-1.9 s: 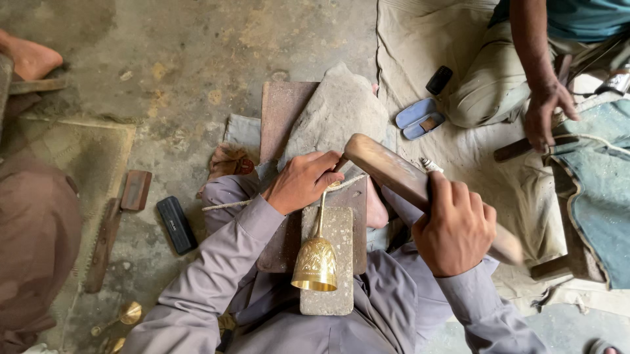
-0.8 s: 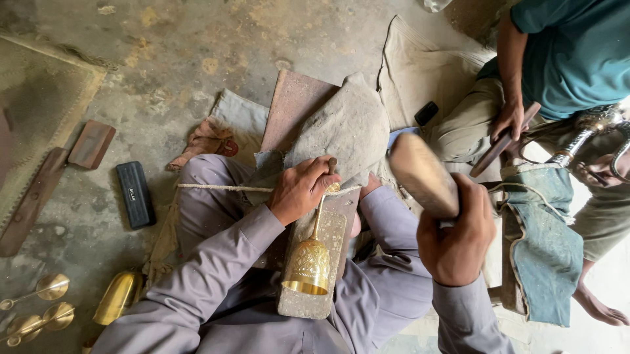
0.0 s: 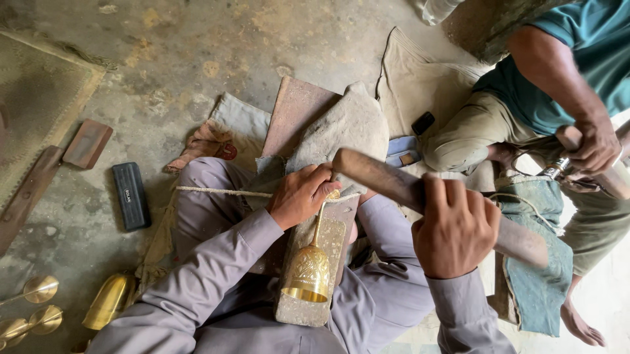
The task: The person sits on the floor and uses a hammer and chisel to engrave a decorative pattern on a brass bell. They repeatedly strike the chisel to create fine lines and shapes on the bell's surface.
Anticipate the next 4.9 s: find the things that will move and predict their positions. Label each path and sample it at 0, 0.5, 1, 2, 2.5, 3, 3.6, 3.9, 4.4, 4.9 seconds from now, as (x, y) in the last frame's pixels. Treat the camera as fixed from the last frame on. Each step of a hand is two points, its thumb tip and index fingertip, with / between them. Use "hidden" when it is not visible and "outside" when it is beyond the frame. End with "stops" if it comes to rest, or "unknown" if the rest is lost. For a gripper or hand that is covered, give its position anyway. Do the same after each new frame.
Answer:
wooden mallet stick: (435, 205) (433, 200) (435, 199) (326, 295) (346, 300) (422, 230) (441, 229) (444, 230) (435, 236) (440, 225)
small metal chisel: (332, 176) (332, 176) (332, 170) (317, 163) (319, 165) (356, 190) stops
left hand: (339, 185)/(333, 169) (340, 185)/(330, 169) (341, 184)/(332, 171) (325, 175)/(317, 170) (330, 178)/(319, 168) (353, 202)/(361, 181) (358, 195)/(358, 180) (356, 198)/(359, 180) stops
right hand: (433, 203)/(431, 176) (434, 200)/(430, 171) (434, 193)/(433, 172) (308, 311)/(342, 276) (325, 313)/(333, 289) (416, 257)/(443, 219) (440, 254)/(449, 217) (433, 254)/(456, 221) (432, 254)/(447, 221) (425, 256)/(441, 220)

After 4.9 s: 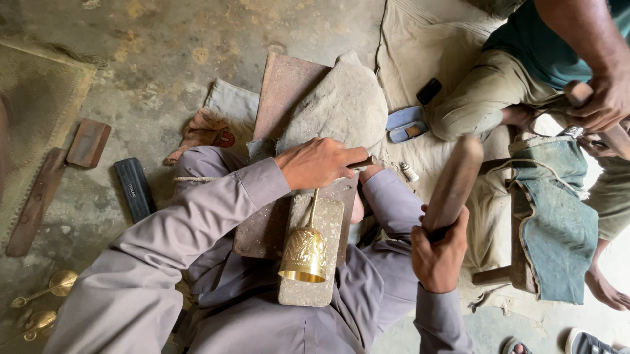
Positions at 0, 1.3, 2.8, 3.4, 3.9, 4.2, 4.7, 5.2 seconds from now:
wooden mallet stick: (446, 199) (415, 223) (435, 186) (431, 191) (426, 192) (431, 187) (433, 184) (437, 193)
small metal chisel: (359, 164) (336, 146) (331, 161) (330, 162) (332, 162) (337, 156) stops
left hand: (353, 177)/(358, 158) (343, 163)/(339, 141) (336, 172)/(332, 153) (337, 172)/(334, 158) (340, 171)/(334, 158) (342, 170)/(336, 150) stops
right hand: (431, 231)/(447, 193) (397, 244)/(413, 244) (432, 198)/(438, 166) (433, 197)/(435, 165) (432, 199)/(433, 167) (431, 196)/(435, 164) (437, 196)/(442, 163) (439, 198)/(443, 168)

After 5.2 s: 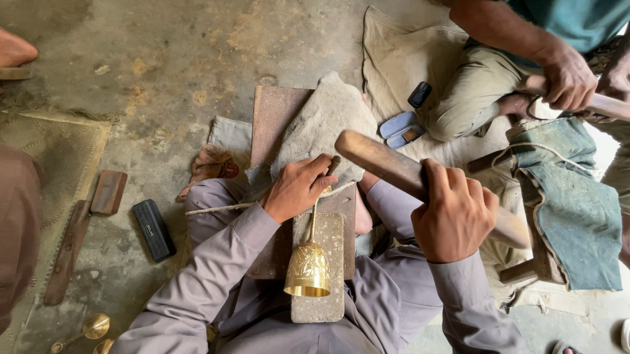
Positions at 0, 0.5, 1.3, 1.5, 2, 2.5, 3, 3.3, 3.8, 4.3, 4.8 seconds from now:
wooden mallet stick: (429, 188) (420, 179) (415, 186) (415, 187) (420, 185) (407, 140) (402, 148) (404, 151) (415, 165) (411, 174) (415, 186)
small metal chisel: (332, 167) (332, 167) (334, 166) (334, 166) (316, 158) (315, 163) (316, 162) (317, 163) (320, 163) stops
left hand: (337, 179)/(331, 161) (336, 178)/(332, 159) (336, 180)/(335, 155) (333, 180)/(336, 158) (323, 169)/(317, 160) (323, 172)/(314, 157) (324, 173)/(313, 161) (323, 174)/(314, 163) (316, 175)/(317, 160) stops
right hand: (433, 193)/(430, 163) (434, 192)/(432, 161) (426, 206)/(423, 173) (426, 210)/(424, 178) (429, 207)/(433, 172) (408, 169)/(412, 137) (416, 165)/(409, 137) (414, 164)/(413, 137) (417, 167)/(413, 139) (413, 182)/(411, 154) (416, 191)/(412, 162)

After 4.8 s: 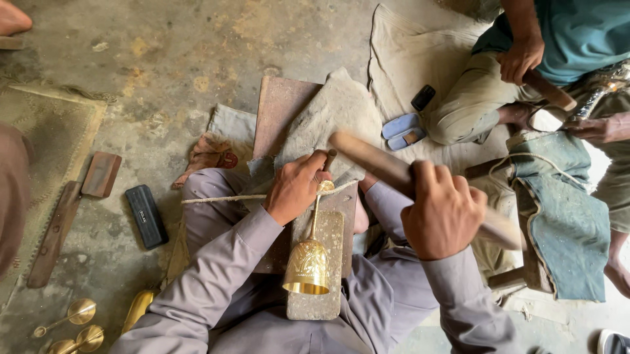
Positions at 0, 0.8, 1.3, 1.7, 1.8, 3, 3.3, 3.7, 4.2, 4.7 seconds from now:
wooden mallet stick: (423, 189) (326, 276) (385, 251) (425, 213) (420, 217) (418, 217) (424, 205) (421, 203) (425, 211) (427, 212)
small metal chisel: (328, 162) (298, 154) (328, 164) (345, 171) stops
left hand: (324, 169)/(325, 159) (310, 161)/(302, 152) (335, 176)/(332, 156) (343, 184)/(350, 165) (344, 184)/(351, 165) (340, 185)/(348, 164) (342, 182)/(346, 163) stops
right hand: (424, 193)/(423, 165) (321, 295)/(334, 268) (362, 273)/(379, 241) (415, 241)/(440, 203) (419, 238)/(438, 200) (420, 233)/(432, 195) (421, 229)/(435, 192) (427, 230)/(440, 189) stops

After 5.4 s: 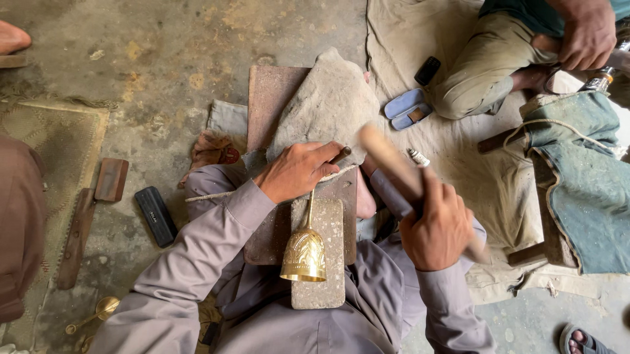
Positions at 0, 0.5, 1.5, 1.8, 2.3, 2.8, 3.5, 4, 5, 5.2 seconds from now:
wooden mallet stick: (421, 193) (424, 192) (427, 181) (409, 164) (416, 170) (404, 161) (414, 176) (428, 163) (409, 168) (406, 178)
small metal chisel: (339, 157) (317, 149) (318, 150) (318, 150) (319, 152) (319, 153) (308, 147) (308, 149) (314, 153) (316, 156)
left hand: (341, 168)/(342, 149) (326, 160)/(318, 140) (326, 161)/(316, 145) (326, 163)/(316, 145) (326, 164)/(318, 145) (325, 165)/(318, 147) (317, 158)/(308, 148) (321, 160)/(307, 156) (322, 162)/(313, 150) (321, 163)/(316, 147)
right hand: (422, 208)/(428, 165) (431, 217)/(435, 167) (422, 184)/(406, 139) (419, 179)/(408, 130) (414, 179)/(409, 131) (418, 182)/(410, 139) (417, 192)/(413, 144) (383, 150)/(394, 117) (407, 168)/(401, 135) (407, 177)/(403, 147)

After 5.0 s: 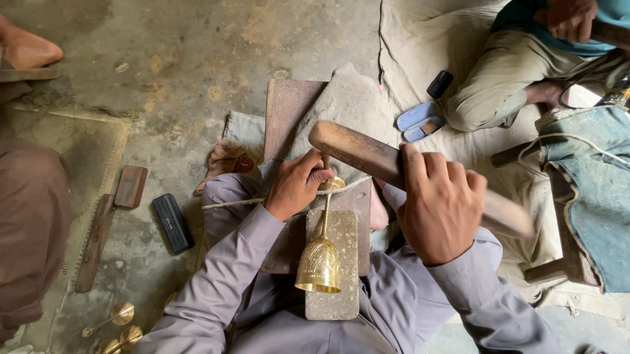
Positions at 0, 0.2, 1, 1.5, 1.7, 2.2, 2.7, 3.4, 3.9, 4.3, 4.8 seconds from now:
wooden mallet stick: (419, 178) (417, 187) (445, 220) (433, 210) (440, 209) (436, 205) (439, 196) (427, 181) (428, 199) (333, 281) (379, 285)
small metal chisel: (326, 162) (327, 165) (351, 169) (348, 167) (348, 163) (344, 164) (345, 160) (323, 162) (324, 164) (314, 152) (333, 152)
left hand: (333, 171)/(325, 159) (333, 172)/(328, 156) (351, 180)/(355, 163) (345, 178)/(350, 160) (345, 177)/(345, 161) (345, 173)/(349, 155) (340, 170)/(345, 154) (333, 171)/(322, 154) (333, 171)/(322, 159) (323, 161)/(315, 156) (340, 166)/(339, 143)
right hand: (417, 178)/(412, 145) (417, 187)/(413, 158) (444, 240)/(459, 206) (433, 219)/(439, 183) (436, 213)/(440, 180) (437, 209)/(442, 170) (439, 203)/(440, 171) (434, 199)/(438, 155) (415, 190)/(415, 160) (335, 291)/(345, 264) (358, 303)/(362, 270)

